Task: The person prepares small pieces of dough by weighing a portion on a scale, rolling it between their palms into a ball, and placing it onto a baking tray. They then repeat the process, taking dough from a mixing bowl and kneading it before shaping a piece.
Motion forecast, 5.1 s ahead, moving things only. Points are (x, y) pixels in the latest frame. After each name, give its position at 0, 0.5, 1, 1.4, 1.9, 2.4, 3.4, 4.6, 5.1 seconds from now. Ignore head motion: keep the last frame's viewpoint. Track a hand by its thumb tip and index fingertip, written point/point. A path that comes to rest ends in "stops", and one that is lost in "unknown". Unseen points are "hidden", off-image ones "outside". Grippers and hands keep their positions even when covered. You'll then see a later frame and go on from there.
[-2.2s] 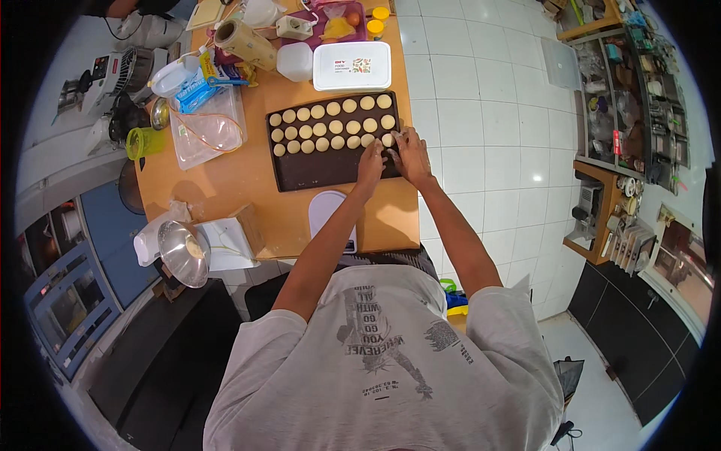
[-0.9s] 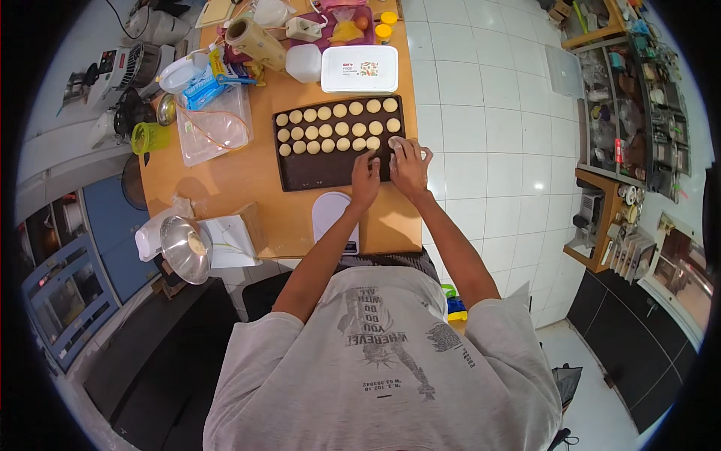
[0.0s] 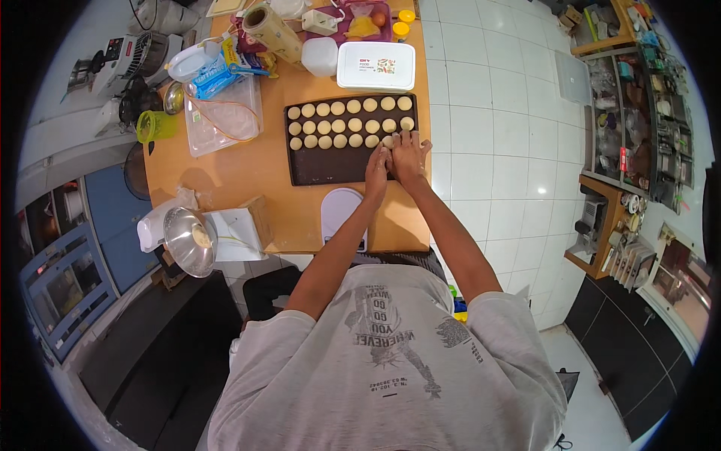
steel mixing bowl: (189, 241) (189, 241) (189, 241) (189, 241) (189, 241) (189, 241) (200, 236) (239, 235) (248, 237)
large lump of dough: (201, 237) (201, 237) (201, 237) (201, 237) (201, 237) (201, 237) (205, 238) (238, 235) (236, 240)
left hand: (382, 149)/(382, 143) (386, 151)/(380, 142) (388, 153)/(382, 143) (389, 160)/(382, 146) (355, 200)/(355, 182) (322, 216)/(326, 196) (183, 218)/(179, 208) (213, 223)/(219, 215) (223, 221)/(229, 214)
right hand: (392, 153)/(394, 138) (396, 151)/(394, 138) (397, 154)/(394, 138) (401, 161)/(399, 141) (420, 218)/(424, 202) (387, 210)/(384, 202) (228, 228)/(224, 211) (246, 243)/(235, 223) (237, 247)/(233, 225)

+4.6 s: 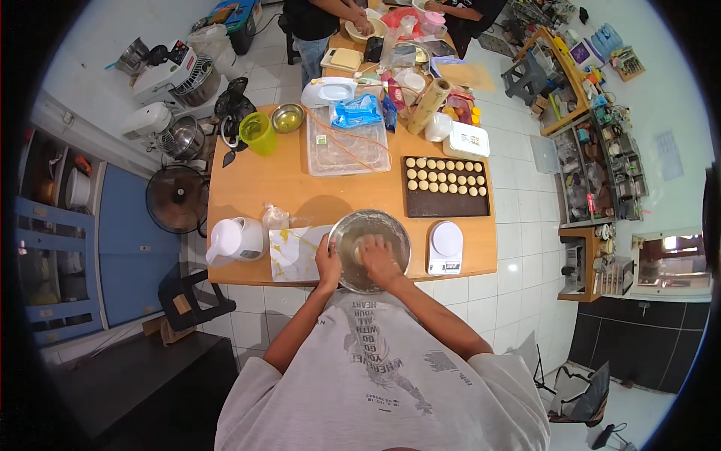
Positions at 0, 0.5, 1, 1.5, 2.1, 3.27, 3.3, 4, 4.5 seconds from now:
left hand: (335, 238)/(336, 234) (344, 239)/(345, 236) (354, 223)/(353, 218) (346, 222)/(347, 218) (353, 226)/(352, 222) (338, 225)/(340, 218) stops
right hand: (369, 262)/(362, 241) (358, 266)/(357, 243) (350, 250)/(355, 241) (347, 243)/(354, 236) (367, 261)/(372, 242) (350, 236)/(357, 244) (350, 235)/(356, 243) (354, 215)/(356, 228) (357, 261)/(356, 244)

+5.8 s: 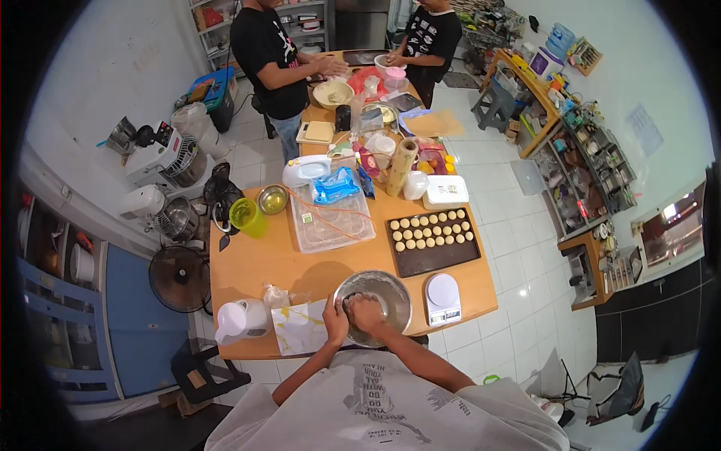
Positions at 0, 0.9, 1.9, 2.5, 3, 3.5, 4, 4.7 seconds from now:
large lump of dough: hidden (364, 317) (360, 314) (356, 321) (348, 319) (351, 310) (345, 311) (342, 314)
left hand: (339, 297)/(340, 292) (336, 296)/(335, 290) (329, 300)/(325, 294) stops
right hand: (349, 306)/(354, 305) (363, 317)/(364, 306) (363, 319)/(358, 304) (349, 320)/(351, 309) (340, 322)/(346, 319) (342, 291)/(344, 298) (348, 314)/(342, 302) (334, 311)/(339, 308)

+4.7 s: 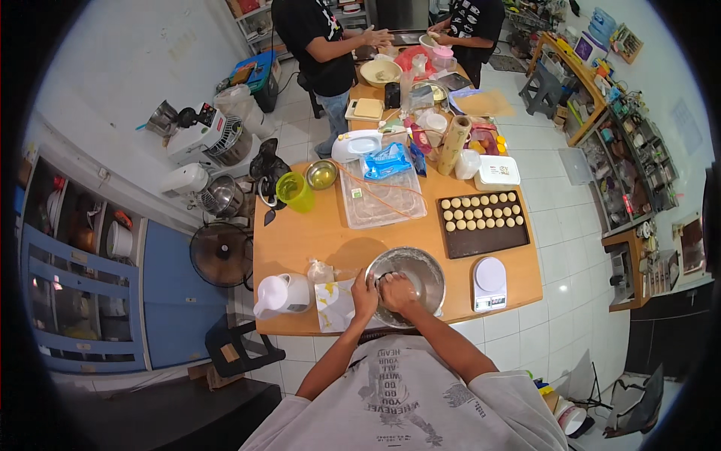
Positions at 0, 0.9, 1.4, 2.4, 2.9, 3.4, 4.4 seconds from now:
large lump of dough: (389, 292) (401, 296) (392, 293) (389, 298) (393, 286) (403, 290) (391, 293)
right hand: (381, 289)/(386, 286) (407, 303)/(405, 286) (394, 295)/(390, 283) (377, 298)/(386, 294) (384, 275)/(391, 282) (401, 293)/(399, 278) (383, 291)/(391, 290)

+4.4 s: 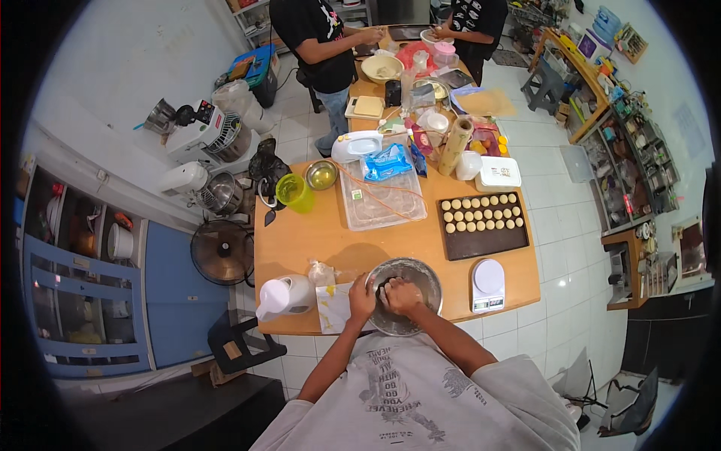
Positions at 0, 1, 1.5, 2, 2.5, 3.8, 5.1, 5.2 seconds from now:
right hand: (382, 292)/(390, 291) (395, 298)/(394, 284) (379, 289)/(387, 290) (381, 294)/(390, 293) (381, 279)/(387, 285) (381, 284)/(392, 284) (382, 280)/(387, 287) (391, 276)/(392, 285)

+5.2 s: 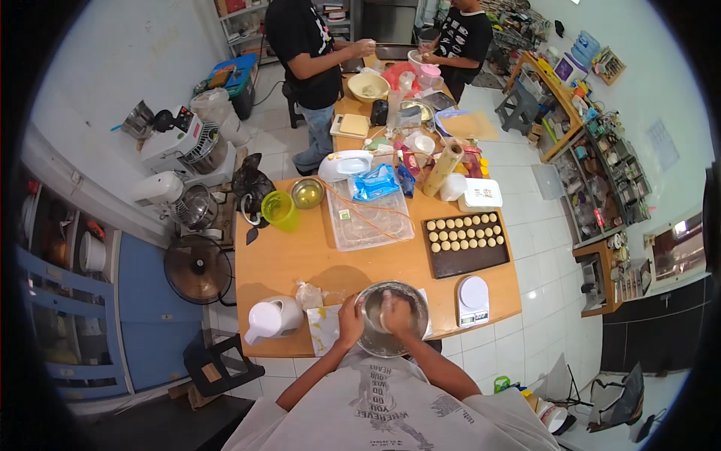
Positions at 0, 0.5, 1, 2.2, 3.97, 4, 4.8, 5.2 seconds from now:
large lump of dough: (388, 317) (384, 315) (387, 318) (387, 313) (374, 324) (373, 325) (383, 314) (382, 314)
right hand: (380, 298)/(380, 307) (390, 316)/(388, 304) (380, 305)/(388, 305) (376, 301)/(381, 306) (364, 317)/(368, 319) (364, 316)/(368, 318) (383, 298)/(378, 299) (388, 318)/(382, 301)

